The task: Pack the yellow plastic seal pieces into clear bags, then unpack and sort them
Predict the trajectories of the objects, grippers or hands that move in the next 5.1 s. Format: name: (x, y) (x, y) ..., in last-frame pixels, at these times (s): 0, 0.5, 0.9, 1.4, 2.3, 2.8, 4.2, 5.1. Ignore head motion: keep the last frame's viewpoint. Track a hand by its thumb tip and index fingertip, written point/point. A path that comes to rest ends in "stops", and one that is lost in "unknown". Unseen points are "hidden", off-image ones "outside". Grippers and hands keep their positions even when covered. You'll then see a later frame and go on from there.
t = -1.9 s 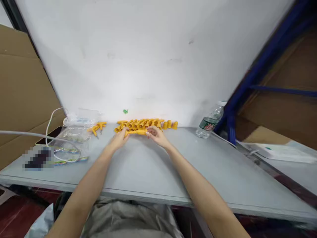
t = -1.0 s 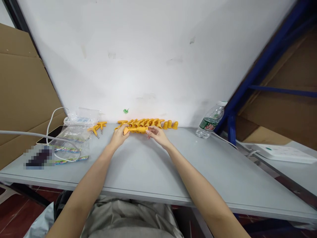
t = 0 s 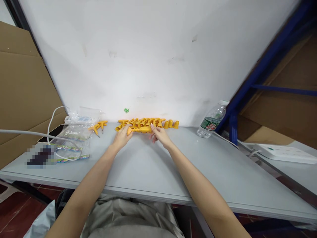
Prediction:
yellow corkscrew with sleeve: (139, 130) (139, 130) (138, 129) (138, 129) (138, 129) (139, 129) (154, 121) (154, 121)
left hand: (131, 132)/(132, 126) (132, 132)/(133, 127) (132, 130)/(132, 125) (133, 130)/(132, 126) (134, 130)/(132, 126) (135, 132)/(133, 125) (137, 141)/(139, 139) (114, 129)/(113, 127)
right hand: (149, 124)/(149, 132) (149, 124)/(152, 134) (147, 131)/(145, 124) (148, 130)/(146, 126) (148, 130)/(147, 128) (147, 124)/(149, 131) (168, 125)/(165, 123) (165, 131)/(165, 128)

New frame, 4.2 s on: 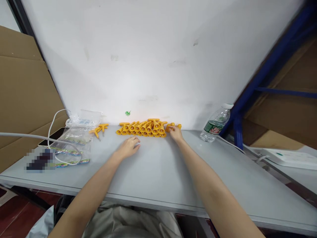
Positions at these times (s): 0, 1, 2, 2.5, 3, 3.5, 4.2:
yellow T-handle screw: (95, 132) (95, 132) (102, 129) (106, 128) (118, 128) (117, 128) (124, 130)
yellow plastic sleeve: (168, 128) (169, 134) (173, 127) (154, 125) (141, 133) stops
left hand: (139, 145)/(141, 143) (115, 133)/(114, 131) unknown
right hand: (171, 128)/(167, 127) (167, 134)/(167, 131) (173, 132)/(172, 130) (154, 130)/(156, 123) (144, 137)/(142, 130) stops

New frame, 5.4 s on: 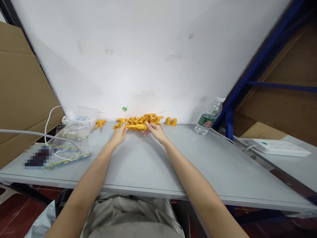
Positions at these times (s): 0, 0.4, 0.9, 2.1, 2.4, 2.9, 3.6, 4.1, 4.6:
left hand: (129, 130)/(130, 125) (130, 129)/(130, 126) (128, 129)/(130, 126) (129, 128)/(131, 126) (129, 129)/(130, 126) (130, 129)/(130, 126) (129, 128)/(129, 126) (131, 129)/(129, 121) (135, 136)/(136, 136)
right hand: (145, 123)/(145, 130) (145, 122)/(146, 134) (143, 124)/(147, 131) (144, 120)/(149, 131) (143, 121)/(146, 129) (142, 127)/(142, 123) (142, 127)/(143, 124) (144, 125)/(146, 123) unknown

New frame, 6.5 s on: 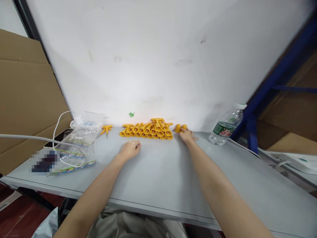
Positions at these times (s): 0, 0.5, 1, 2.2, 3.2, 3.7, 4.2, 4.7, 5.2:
yellow T-handle screw: (107, 129) (107, 129) (107, 129) (117, 141) (131, 135) (134, 136) (136, 137) (136, 140) (135, 136)
yellow plastic sleeve: (184, 128) (186, 130) (187, 133) (168, 126) (147, 137) (147, 137) (148, 138) (149, 139) (147, 136)
left hand: (140, 144)/(140, 149) (139, 144)/(140, 149) (132, 139)/(133, 142) (116, 140)/(118, 137) (126, 136)/(130, 132) (133, 137)/(135, 133) (134, 137)/(136, 133) (136, 141)/(137, 139) (133, 137)/(136, 133)
right hand: (181, 133)/(179, 128) (183, 134)/(181, 131) (184, 136)/(181, 134) (165, 130)/(169, 125) (150, 140)/(148, 133) (150, 140)/(147, 133) (150, 136)/(151, 142) (150, 132)/(151, 136) (150, 136)/(150, 134)

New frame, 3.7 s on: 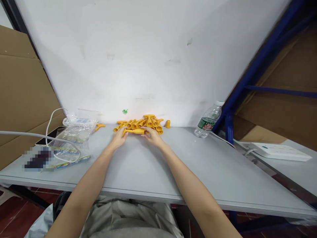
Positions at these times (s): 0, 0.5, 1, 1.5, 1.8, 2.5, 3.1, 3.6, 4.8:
yellow plastic sleeve: (139, 132) (139, 132) (140, 132) (139, 130) (141, 130) (138, 129) (138, 129) (138, 130) (146, 121)
right hand: (142, 135)/(139, 128) (142, 130)/(143, 136) (142, 127)/(143, 131) (142, 130)/(142, 129) (143, 124)/(145, 133) (141, 130)/(140, 125) (141, 129)/(141, 126) (141, 129)/(141, 129) (146, 124)/(145, 116)

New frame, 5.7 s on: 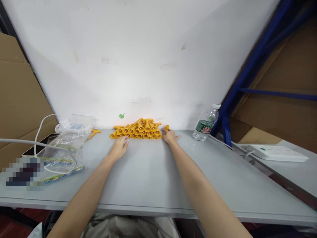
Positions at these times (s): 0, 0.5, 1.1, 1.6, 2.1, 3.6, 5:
yellow T-handle screw: (95, 132) (95, 132) (97, 133) (101, 135) (104, 134) (126, 138) (126, 138)
yellow plastic sleeve: (167, 128) (173, 131) (168, 129) (167, 129) (160, 126) (137, 137) (138, 138)
left hand: (127, 141)/(129, 139) (118, 138)/(118, 133) (98, 139)/(99, 133) (100, 140)/(103, 137) (101, 138)/(103, 134) (122, 140)/(125, 135) (125, 139)/(127, 135)
right hand: (164, 133)/(162, 130) (169, 134)/(169, 131) (165, 132)/(169, 128) (164, 132)/(169, 128) (159, 131)/(164, 126) (140, 139)/(138, 132) (140, 133)/(143, 140)

